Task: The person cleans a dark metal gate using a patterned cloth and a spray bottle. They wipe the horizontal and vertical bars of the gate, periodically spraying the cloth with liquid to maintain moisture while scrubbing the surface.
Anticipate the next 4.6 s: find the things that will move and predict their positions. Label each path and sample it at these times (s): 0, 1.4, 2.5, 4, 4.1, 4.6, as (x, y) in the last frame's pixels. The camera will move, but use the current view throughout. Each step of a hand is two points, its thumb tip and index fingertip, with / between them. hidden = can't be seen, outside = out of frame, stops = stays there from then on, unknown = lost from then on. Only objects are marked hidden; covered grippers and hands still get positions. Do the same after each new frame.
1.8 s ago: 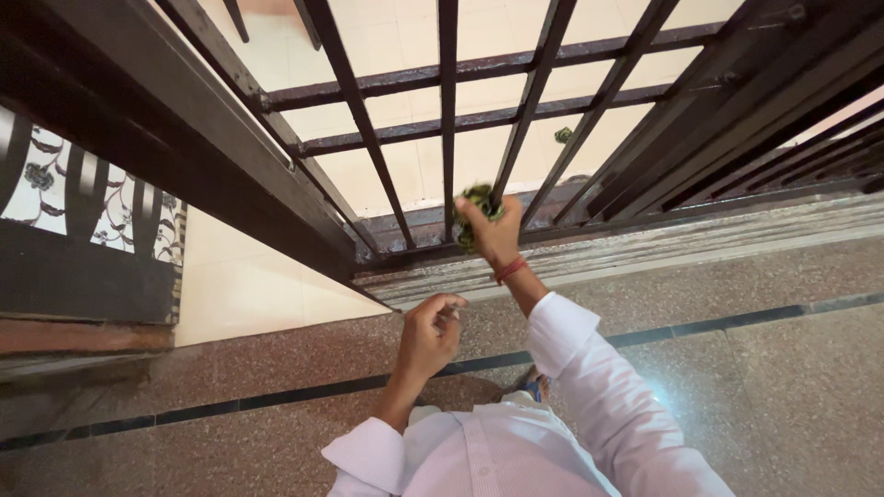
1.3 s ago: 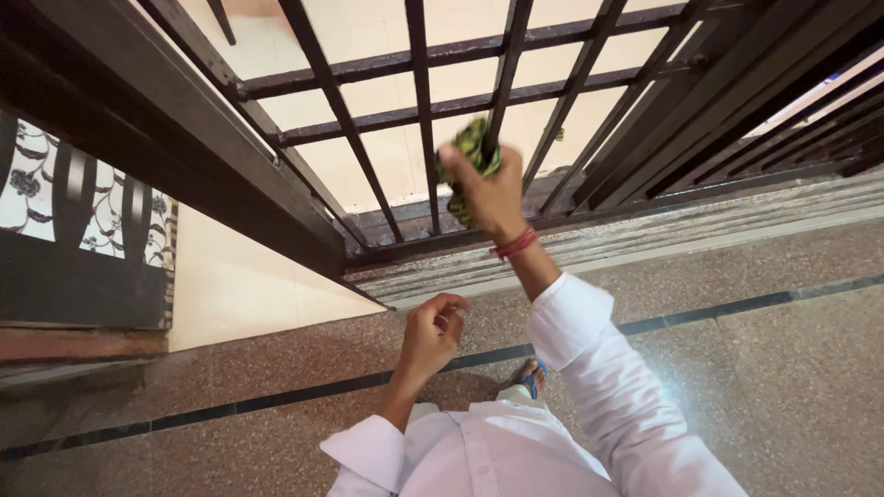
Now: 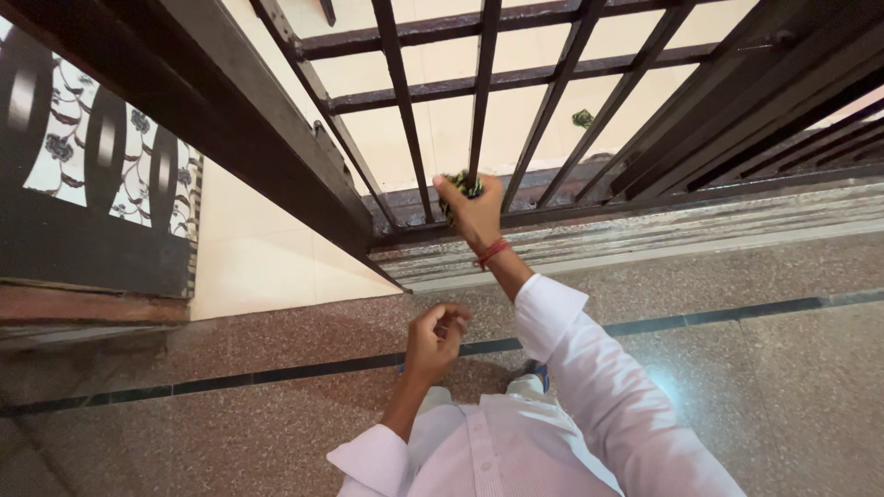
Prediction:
green and black leaf-patterned cloth: (461, 191) (467, 273) (403, 210) (415, 147) (418, 182) (424, 229)
left hand: (459, 317)/(465, 316) (441, 280)/(452, 269) (421, 266)/(411, 209) (435, 130)/(437, 161) (441, 164)/(440, 191) (408, 235)/(422, 225)
right hand: (437, 179)/(444, 195) (474, 264)/(471, 260) (558, 155)/(586, 118) (548, 125)/(558, 145) stops

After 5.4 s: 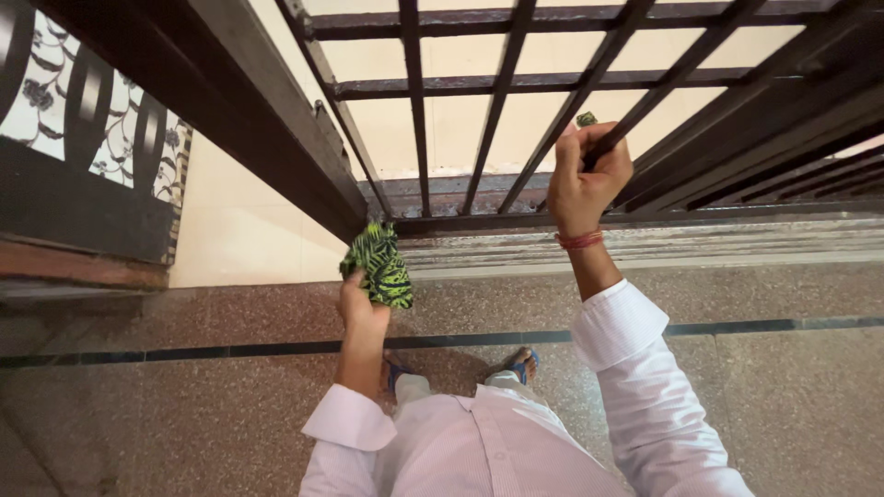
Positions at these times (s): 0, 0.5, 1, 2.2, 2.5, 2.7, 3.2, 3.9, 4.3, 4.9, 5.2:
green and black leaf-patterned cloth: (378, 265) (394, 209) (393, 156) (398, 249) (412, 205) (416, 197) (412, 195) (413, 220) (458, 275) (480, 282) (470, 282)
left hand: (360, 266)/(362, 255) (401, 229)/(378, 191) (404, 200)/(376, 124) (387, 250)/(395, 243) (423, 240)/(424, 199) (430, 249)/(416, 190) (434, 253)/(417, 190) (429, 269)/(414, 211) (429, 276)/(468, 266) (450, 284)/(450, 282) (437, 255)/(434, 251)
right hand: (571, 124)/(576, 143) (574, 127)/(579, 144) (575, 124)/(579, 144) (573, 127)/(579, 145) (575, 124)/(583, 145) (578, 126)/(584, 143) (576, 126)/(581, 143) (552, 154)/(567, 146) (503, 264)/(492, 264) (479, 284)/(476, 281) (479, 296)/(473, 292)

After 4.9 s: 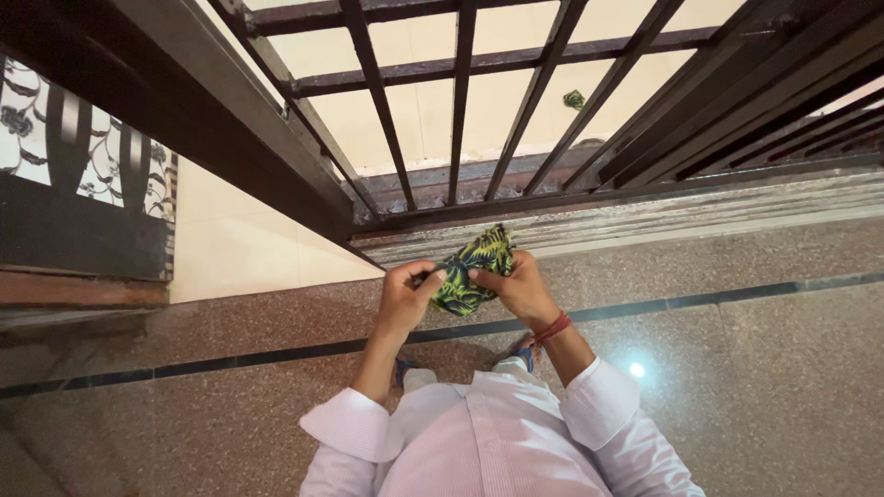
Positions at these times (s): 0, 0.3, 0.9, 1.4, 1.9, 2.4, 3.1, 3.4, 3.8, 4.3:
green and black leaf-patterned cloth: (472, 271) (462, 272) (495, 229) (443, 198) (445, 207) (472, 214) (470, 204) (484, 228) (499, 208) (494, 196)
left hand: (443, 276)/(443, 274) (425, 249)/(423, 245) (411, 234)/(396, 218) (406, 243)/(397, 202) (405, 244)/(399, 200) (415, 263)/(396, 206) (427, 232)/(396, 197) (408, 183)/(419, 189) (409, 165)/(402, 203) (401, 162)/(399, 198)
right hand: (471, 273)/(468, 270) (472, 285)/(466, 282) (482, 250)/(485, 226) (418, 245)/(428, 194) (414, 244)/(422, 199) (463, 252)/(460, 198) (470, 242)/(464, 188) (490, 255)/(491, 213) (497, 238)/(504, 188) (494, 231)/(490, 181)

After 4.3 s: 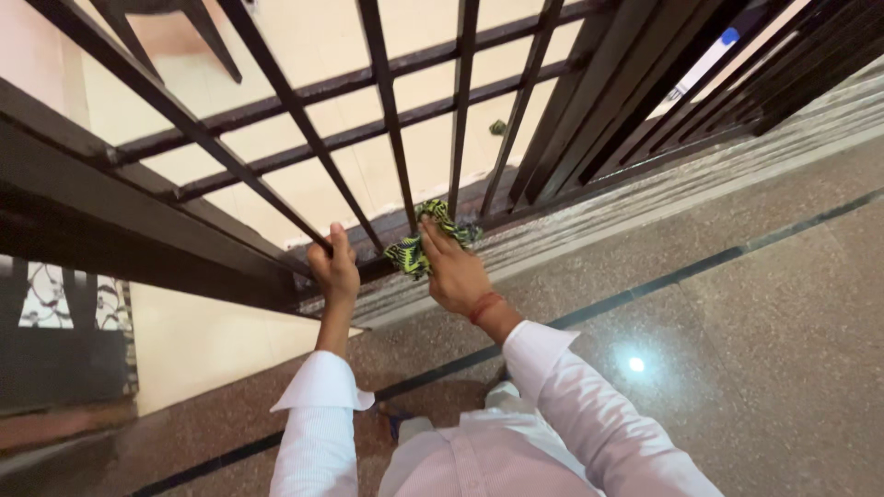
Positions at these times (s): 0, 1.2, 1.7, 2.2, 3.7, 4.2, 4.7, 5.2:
green and black leaf-patterned cloth: (428, 235) (473, 221) (468, 220) (471, 225) (468, 228) (474, 227) (476, 226) (480, 221)
small clear spray bottle: hidden hidden hidden hidden hidden hidden (386, 395) (504, 276)
left hand: (334, 224)/(340, 257) (347, 231)/(356, 261) (398, 353)/(395, 345) (451, 272)/(452, 255) (430, 479)/(429, 484) (422, 454)/(418, 459) (364, 407)/(366, 404) (467, 293)/(526, 271)
right hand: (436, 266)/(421, 223) (476, 261)/(466, 223) (485, 255)/(467, 222) (485, 254)/(467, 212) (489, 256)/(468, 219) (489, 260)/(468, 221) (485, 262)/(468, 222) (481, 264)/(476, 222)

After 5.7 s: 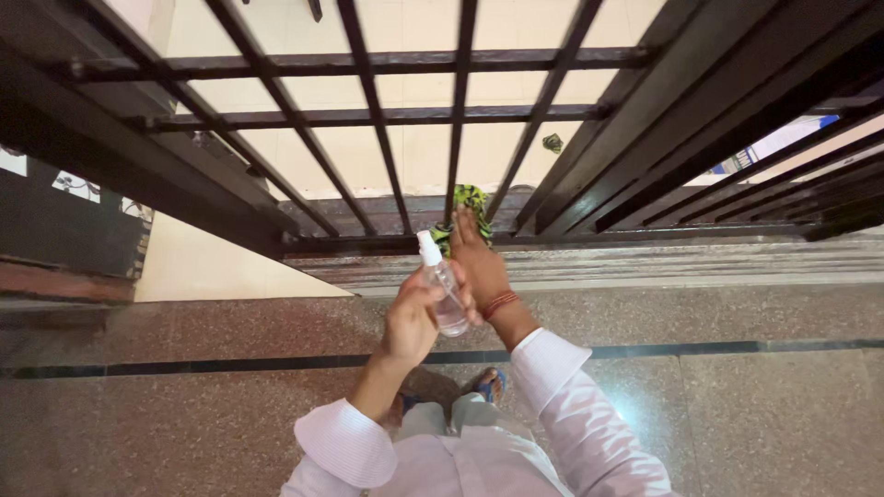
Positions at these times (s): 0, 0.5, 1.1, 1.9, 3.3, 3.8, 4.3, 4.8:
green and black leaf-patterned cloth: (463, 217) (455, 217) (474, 224) (542, 274) (463, 212) (463, 291) (392, 241) (519, 263)
small clear spray bottle: (442, 289) (422, 276) (429, 273) (415, 277) (370, 270) (367, 267) stops
left hand: (431, 283)/(460, 274) (388, 252)/(429, 262) (424, 226)/(443, 256) (412, 241)/(425, 273) (389, 274)/(377, 245) (387, 274)/(378, 247) (386, 272)/(378, 239) (387, 270)/(376, 234)
right hand: (455, 252)/(457, 210) (438, 265)/(454, 210) (451, 265)/(465, 232) (506, 302)/(512, 288) (453, 255)/(459, 207) (473, 288)/(468, 280) (398, 271)/(401, 241) (496, 292)/(512, 271)

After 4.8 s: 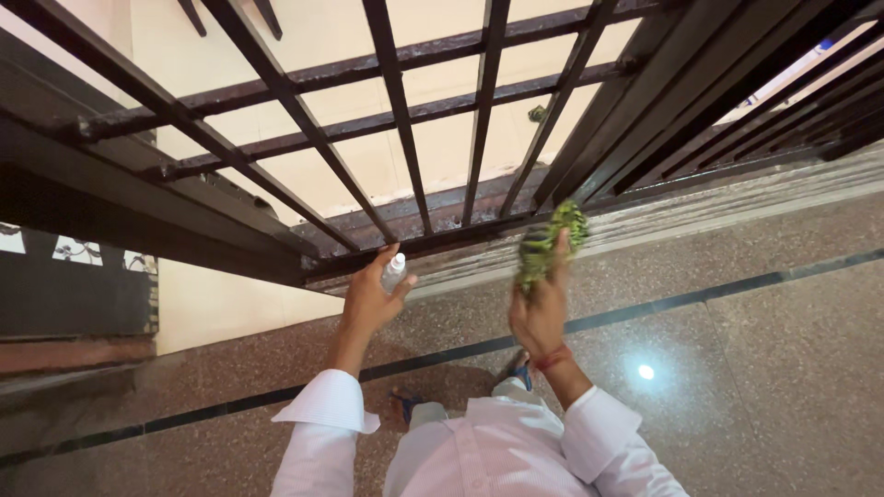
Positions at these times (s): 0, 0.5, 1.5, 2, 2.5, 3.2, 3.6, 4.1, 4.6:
green and black leaf-patterned cloth: (550, 243) (522, 286) (489, 228) (465, 214) (424, 211) (505, 278) (548, 212) (540, 203) (525, 221)
left hand: (416, 277)/(396, 243) (419, 277)/(397, 244) (420, 277)/(398, 243) (422, 277)/(402, 249) (420, 280)/(404, 264) (414, 276)/(391, 239) (412, 276)/(388, 240) (415, 276)/(391, 241) (412, 274)/(384, 242)
right hand: (533, 277)/(543, 252) (531, 276)/(537, 286) (463, 269)/(493, 208) (437, 270)/(453, 206) (415, 265)/(398, 216) (527, 261)/(521, 259) (542, 232)/(546, 200) (514, 227)/(529, 193) (536, 242)/(531, 194)

